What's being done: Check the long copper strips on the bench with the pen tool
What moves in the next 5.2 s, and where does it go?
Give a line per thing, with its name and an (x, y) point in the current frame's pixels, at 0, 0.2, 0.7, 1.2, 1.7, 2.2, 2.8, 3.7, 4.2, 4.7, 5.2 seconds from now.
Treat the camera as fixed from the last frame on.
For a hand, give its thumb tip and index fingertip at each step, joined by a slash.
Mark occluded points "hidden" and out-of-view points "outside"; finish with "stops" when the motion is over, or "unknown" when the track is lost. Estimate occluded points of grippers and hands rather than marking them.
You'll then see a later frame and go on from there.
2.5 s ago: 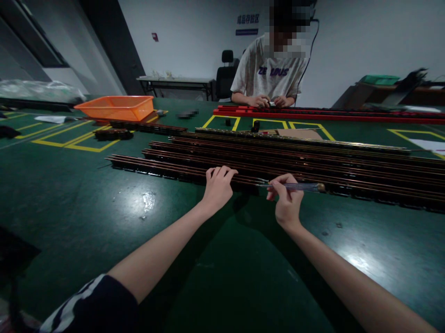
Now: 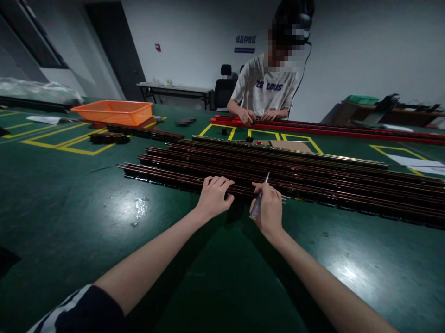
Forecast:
long black strip with copper rails: (203, 186) (203, 186) (214, 190) (220, 192) (230, 192) (239, 194) (256, 197) (270, 201) (275, 202) (284, 204) (291, 205)
right hand: (258, 202)/(254, 194) (249, 198)/(249, 193) (258, 204)/(255, 193) (251, 199)/(252, 194) (257, 201)/(256, 192) (253, 199)/(254, 194) (262, 205)/(260, 194) (259, 204)/(255, 192) (252, 201)/(251, 193) (257, 204)/(256, 192) (250, 198)/(254, 191)

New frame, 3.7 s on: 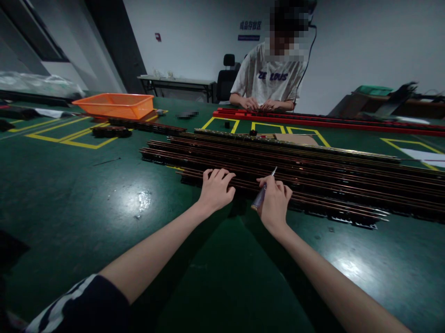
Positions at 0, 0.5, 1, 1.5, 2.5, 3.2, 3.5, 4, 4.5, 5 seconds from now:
clear pen-style screwdriver: (262, 191) (259, 191) (262, 191) (260, 191) (262, 191) (263, 192) (263, 192) (260, 193) (281, 192) (293, 190)
long black strip with copper rails: (274, 195) (280, 196) (289, 198) (296, 199) (310, 204) (316, 206) (318, 207) stops
left hand: (230, 185)/(235, 176) (230, 185)/(235, 176) (229, 185)/(234, 176) (229, 185)/(234, 177) (230, 185)/(236, 177) (231, 186)/(236, 176) (232, 186)/(235, 177) (234, 187)/(236, 179) (232, 178)/(235, 185) (236, 178)/(239, 180)
right hand: (262, 199)/(259, 186) (256, 195)/(255, 187) (261, 198)/(260, 186) (254, 192)/(258, 185) (257, 194)/(259, 187) (260, 199)/(261, 187) (258, 196)/(260, 188) (255, 193)/(258, 187) (273, 180)/(268, 176) (272, 182)/(271, 182)

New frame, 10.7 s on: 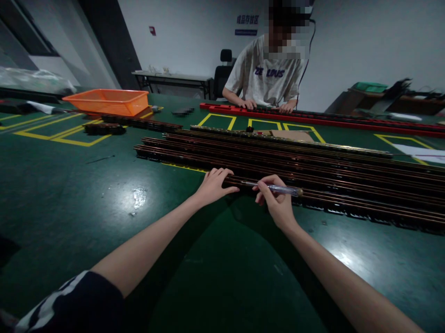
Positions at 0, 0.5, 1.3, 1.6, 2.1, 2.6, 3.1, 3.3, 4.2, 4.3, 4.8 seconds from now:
clear pen-style screwdriver: (277, 189) (276, 190) (287, 180) (289, 184) (279, 188) (273, 191) stops
long black strip with copper rails: (315, 201) (309, 202) (306, 199) (306, 198) (312, 201) (315, 203) (321, 205) stops
right hand: (258, 184)/(260, 187) (258, 184)/(261, 186) (267, 181)/(270, 179) (270, 184)/(272, 184) (263, 183)/(263, 185) (258, 186)/(256, 187) (259, 185)/(259, 187) (258, 186)/(258, 188) stops

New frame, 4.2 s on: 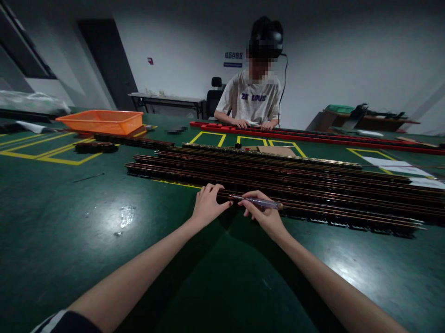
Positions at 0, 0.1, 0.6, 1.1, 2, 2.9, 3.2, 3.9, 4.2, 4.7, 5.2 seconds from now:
clear pen-style screwdriver: (258, 202) (258, 201) (258, 202) (263, 199) (269, 200) stops
right hand: (243, 201)/(243, 199) (244, 200)/(243, 198) (244, 200)/(242, 199) (248, 196)/(247, 196) (252, 196)/(252, 197) stops

